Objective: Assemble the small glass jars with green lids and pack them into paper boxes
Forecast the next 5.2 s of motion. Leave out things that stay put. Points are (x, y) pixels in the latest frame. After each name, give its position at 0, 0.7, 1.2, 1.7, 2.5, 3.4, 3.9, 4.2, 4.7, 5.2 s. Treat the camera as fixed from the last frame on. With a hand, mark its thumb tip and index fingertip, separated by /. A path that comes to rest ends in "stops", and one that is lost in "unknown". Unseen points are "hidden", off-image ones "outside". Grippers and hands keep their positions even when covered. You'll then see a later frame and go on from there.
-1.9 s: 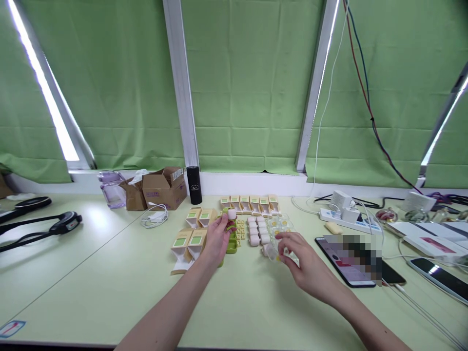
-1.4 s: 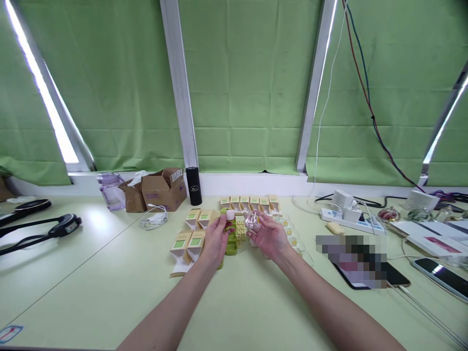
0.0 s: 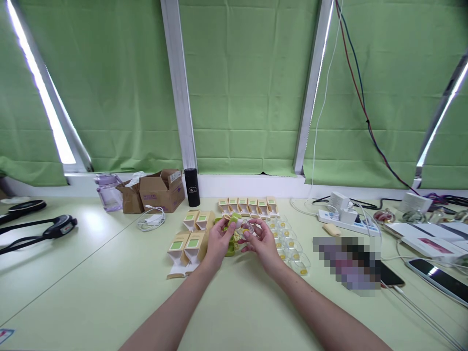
green lid with white insert: (234, 221) (238, 224) (240, 226) (245, 224) (246, 227) (248, 225) (244, 228) (246, 231) (249, 250) (249, 254)
small clear glass jar: (246, 231) (246, 234) (244, 234) (245, 230) (247, 231) (249, 229) (248, 231) (248, 236) (249, 258) (249, 262)
left hand: (238, 223)/(237, 220) (243, 228)/(240, 222) (245, 230)/(243, 225) (246, 233)/(240, 217) (247, 236)/(243, 224) (244, 231)/(240, 219) (249, 236)/(245, 219) (246, 241)/(247, 223) (250, 264)/(256, 249) (250, 268)/(253, 254)
right hand: (243, 231)/(250, 224) (249, 228)/(249, 225) (249, 229)/(249, 224) (251, 227)/(252, 218) (249, 227)/(247, 220) (257, 222)/(255, 220) (247, 235)/(254, 217) (258, 219)/(258, 212) (267, 222)/(263, 213) (263, 231)/(256, 223)

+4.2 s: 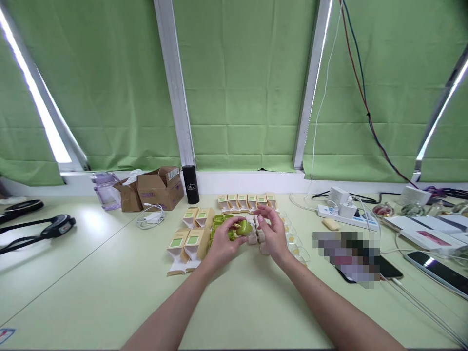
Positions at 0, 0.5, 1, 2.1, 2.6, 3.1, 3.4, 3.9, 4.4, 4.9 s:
green lid with white insert: (245, 227) (249, 246) stops
small clear glass jar: (248, 232) (249, 254) (249, 258) stops
small tan paper box with green label: (222, 201) (222, 201) (222, 201) (222, 201) (222, 199) (222, 198) (218, 187) (248, 191) (259, 202) (257, 215)
left hand: (246, 237)/(246, 220) (250, 260)/(256, 245) (250, 263)/(253, 250) (223, 216)/(227, 213) (230, 217)/(229, 210) (226, 203)/(225, 207) (220, 199)/(221, 192) (240, 240)/(249, 218) (233, 245)/(242, 236) (245, 228)/(244, 211)
right hand: (258, 215)/(258, 208) (266, 218)/(263, 209) (263, 227)/(256, 219) (261, 229)/(254, 223) (260, 229)/(252, 223) (259, 229)/(251, 223) (261, 226)/(254, 218) (259, 205)/(257, 207) (260, 214)/(257, 203) (254, 227)/(255, 211)

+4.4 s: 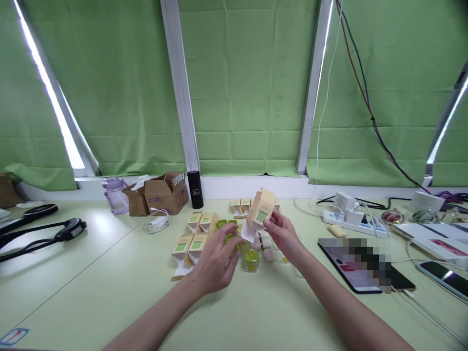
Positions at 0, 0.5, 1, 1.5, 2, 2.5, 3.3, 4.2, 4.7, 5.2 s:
small tan paper box with green label: (261, 210) (258, 222) (237, 235) (227, 226) (236, 224) (243, 229) stops
left hand: (236, 251)/(246, 242) (248, 234)/(247, 217) (232, 236)/(233, 230) (235, 236)/(227, 222) (233, 228)/(229, 212) (239, 232)/(234, 217) (243, 240)/(243, 224) (243, 238)/(242, 227) stops
right hand: (263, 221)/(260, 209) (257, 233)/(258, 217) (262, 238)/(254, 222) (263, 238)/(256, 222) (264, 236)/(255, 220) (259, 240)/(247, 226) (256, 237)/(250, 223) (253, 240)/(249, 225) (253, 237)/(250, 226) (254, 236)/(250, 226)

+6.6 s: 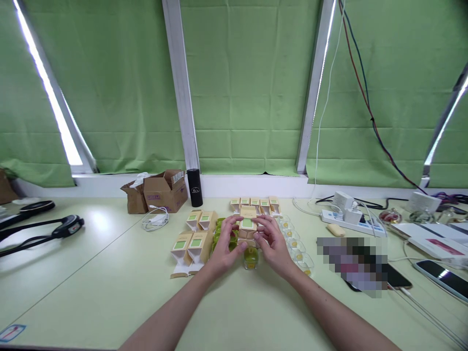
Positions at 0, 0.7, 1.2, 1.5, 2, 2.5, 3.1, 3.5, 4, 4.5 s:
small tan paper box with green label: (247, 222) (245, 223) (244, 223) (245, 223) (245, 222) (245, 222) (245, 221) (247, 211) (239, 216) (232, 222)
left hand: (247, 242)/(244, 220) (243, 237)/(239, 222) (243, 237)/(239, 223) (244, 237)/(239, 224) (246, 234)/(240, 224) (244, 236)/(241, 224) (243, 234)/(240, 225) (243, 235)/(242, 215) (238, 228)/(231, 212) (238, 228)/(227, 215)
right hand: (255, 232)/(251, 221) (252, 240)/(248, 224) (251, 242)/(247, 225) (250, 242)/(248, 225) (252, 238)/(249, 224) (253, 236)/(249, 224) (254, 235)/(249, 225) (251, 239)/(246, 225) (249, 254)/(237, 234) (254, 250)/(247, 243)

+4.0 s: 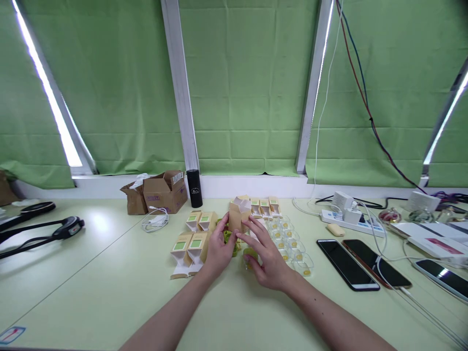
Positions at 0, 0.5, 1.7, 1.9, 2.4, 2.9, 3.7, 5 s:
green lid with white insert: (249, 253) (249, 255) (269, 219) (267, 221) (267, 219) (267, 220) (258, 226) (248, 241)
small clear glass jar: (249, 264) (249, 263) (266, 226) (265, 228) (264, 226) (264, 226) (253, 230) (245, 246)
small tan paper box with green label: (238, 216) (232, 222) (250, 255) (250, 256) (249, 257) (247, 256) (247, 256) (247, 260)
left hand: (237, 229)/(231, 212) (237, 229)/(226, 216) (245, 264)/(243, 242) (244, 267)/(243, 245) (241, 255)/(241, 240) (239, 246)/(244, 243) (235, 244)/(241, 227) (235, 247)/(239, 226)
right hand: (248, 255)/(237, 235) (254, 251)/(246, 243) (265, 224)/(266, 214) (264, 224)/(265, 216) (265, 224)/(267, 216) (266, 224)/(267, 215) (258, 233)/(255, 220) (251, 249)/(245, 236)

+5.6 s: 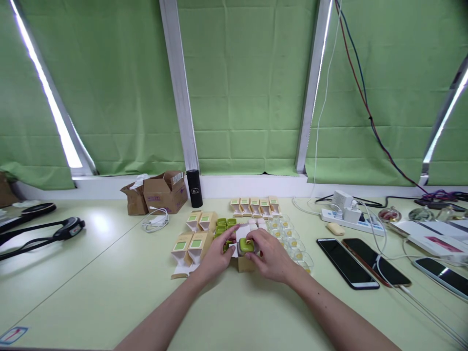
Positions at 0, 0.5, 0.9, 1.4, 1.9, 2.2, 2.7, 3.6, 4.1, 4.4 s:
left hand: (234, 246)/(239, 226) (235, 246)/(240, 226) (236, 247)/(240, 226) (235, 247)/(240, 225) (235, 240)/(241, 225) (237, 243)/(241, 226) (240, 243)/(240, 228) (244, 246)/(240, 229) stops
right hand: (250, 253)/(248, 246) (249, 244)/(246, 249) (248, 246)/(246, 252) (249, 247)/(244, 254) (258, 232)/(254, 231) (257, 234)/(255, 229) (257, 240)/(256, 229) (252, 239)/(254, 230) (249, 245)/(250, 231) (248, 246)/(250, 231)

